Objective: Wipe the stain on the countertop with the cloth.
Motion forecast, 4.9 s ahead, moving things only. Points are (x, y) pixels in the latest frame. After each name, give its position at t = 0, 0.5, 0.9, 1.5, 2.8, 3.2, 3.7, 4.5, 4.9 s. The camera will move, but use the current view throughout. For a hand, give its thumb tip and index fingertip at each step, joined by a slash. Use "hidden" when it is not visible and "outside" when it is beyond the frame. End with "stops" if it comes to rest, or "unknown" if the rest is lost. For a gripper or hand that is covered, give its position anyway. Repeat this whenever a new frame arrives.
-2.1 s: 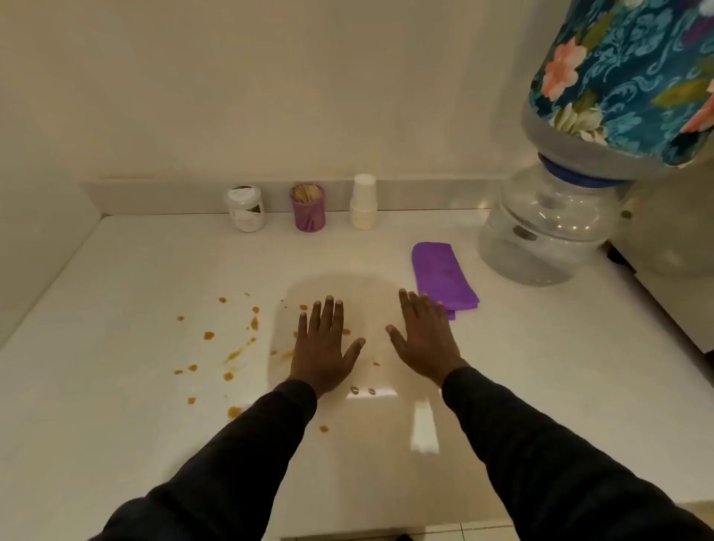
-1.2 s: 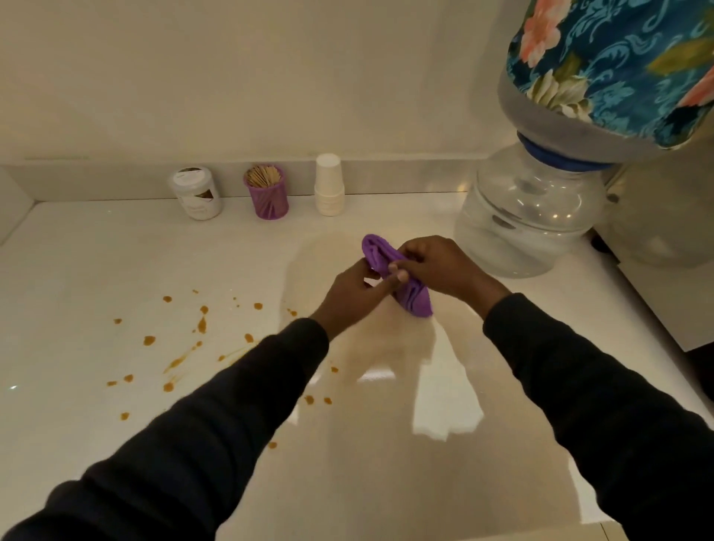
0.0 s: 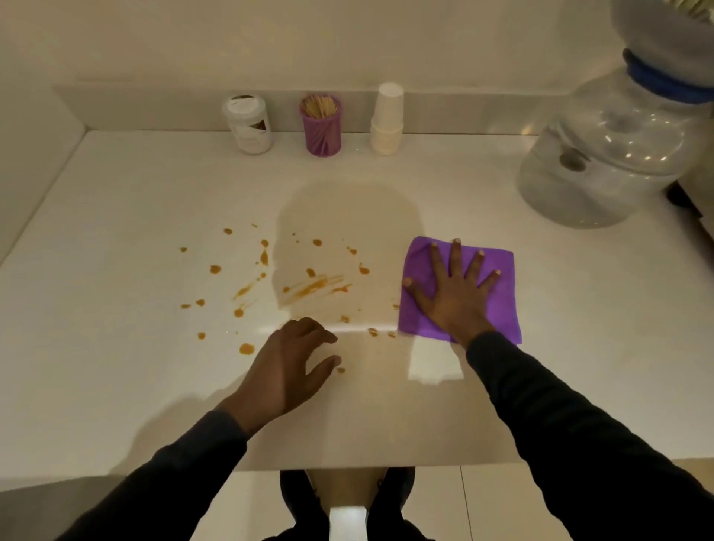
purple cloth: (460, 290) (434, 351) (412, 315) (378, 356) (333, 400) (435, 305) (427, 298) (324, 296) (421, 297)
left hand: (337, 361)/(333, 342) (233, 376)/(213, 347) (217, 384)/(192, 359) (215, 383)/(199, 356) (212, 385)/(197, 359) (214, 386)/(197, 361) (213, 386)/(197, 369) (211, 381)/(194, 363) (209, 383)/(195, 363)
right hand: (407, 280)/(435, 248) (400, 342)/(403, 306) (375, 296)/(408, 269) (336, 340)/(368, 304) (292, 397)/(298, 350) (399, 289)/(422, 265) (393, 288)/(404, 260) (293, 290)/(302, 257) (397, 287)/(397, 260)

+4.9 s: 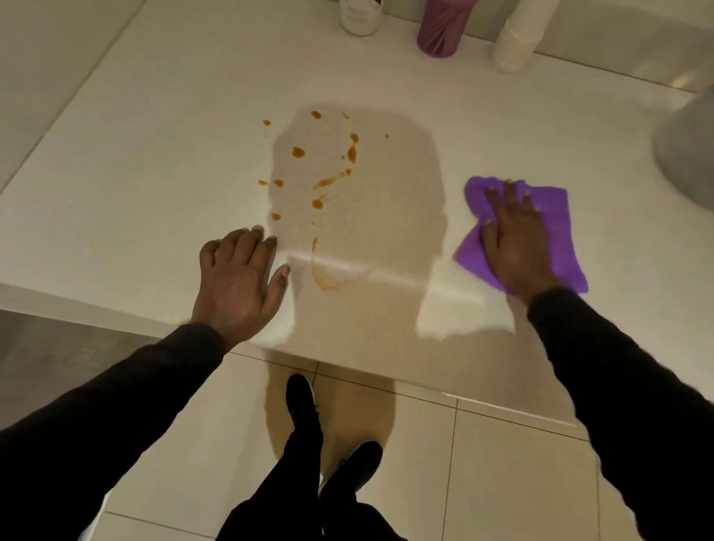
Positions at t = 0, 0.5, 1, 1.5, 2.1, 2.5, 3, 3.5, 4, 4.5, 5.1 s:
purple cloth: (521, 235) (451, 264) (404, 282) (396, 228) (371, 192) (351, 204) (394, 187) (472, 240) (462, 325) (322, 306) (443, 273)
left hand: (279, 266)/(264, 244) (271, 260)/(261, 236) (222, 251)/(202, 237) (219, 248)/(202, 235) (217, 248)/(203, 234) (210, 247)/(200, 230) (210, 245)/(196, 224) (207, 243)/(197, 226) (210, 248)/(200, 231) (215, 250)/(206, 236) (215, 248)/(206, 246)
right hand: (493, 220)/(498, 191) (411, 259)/(409, 225) (360, 287)/(346, 250) (355, 224)/(352, 193) (333, 194)/(323, 164) (316, 199)/(321, 162) (357, 178)/(377, 146) (432, 231)/(438, 197) (416, 318)/(424, 276) (273, 307)/(289, 258) (406, 256)/(433, 224)

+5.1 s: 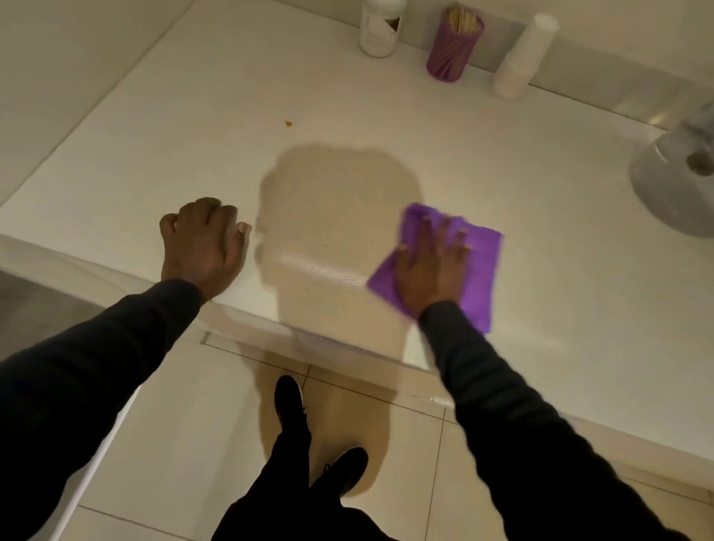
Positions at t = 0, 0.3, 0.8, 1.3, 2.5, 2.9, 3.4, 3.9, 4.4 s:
purple cloth: (441, 268) (497, 279) (509, 356) (391, 322) (262, 194) (342, 128) (440, 187) (456, 229) (273, 216)
left hand: (235, 227)/(226, 227) (240, 229)/(228, 224) (237, 228)/(227, 227) (237, 228)/(229, 223) (236, 215)/(205, 186) (236, 216)/(202, 186) (237, 215)/(206, 193) stops
right hand: (408, 249)/(434, 223) (467, 262)/(485, 236) (466, 334)/(496, 299) (344, 323)/(349, 280) (222, 214)/(209, 180) (298, 123)/(318, 95) (395, 179)/(409, 151) (413, 224)/(416, 200) (222, 231)/(238, 182)

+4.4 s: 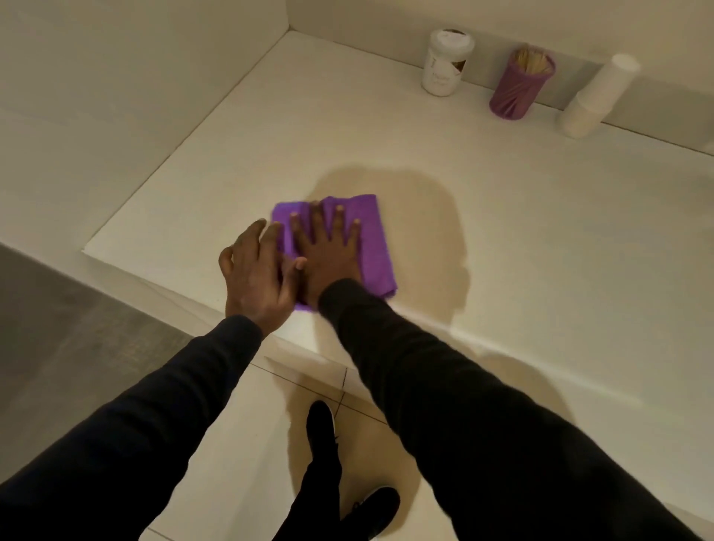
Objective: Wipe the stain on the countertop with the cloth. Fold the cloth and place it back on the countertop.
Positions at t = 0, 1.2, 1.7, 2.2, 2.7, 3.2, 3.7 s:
purple cloth: (332, 251) (474, 381) (469, 385) (569, 342) (670, 249) (681, 247) (683, 243)
left hand: (299, 254)/(276, 232) (445, 378)/(440, 328) (438, 405)/(437, 340) (499, 294)/(514, 285) (620, 197)/(625, 208) (646, 207)/(654, 192) (669, 246)/(666, 210)
right hand: (284, 264)/(302, 217) (463, 394)/(499, 333) (502, 458)/(507, 394) (656, 357)/(636, 335) outside (655, 293)/(662, 276) (645, 275)/(673, 249)

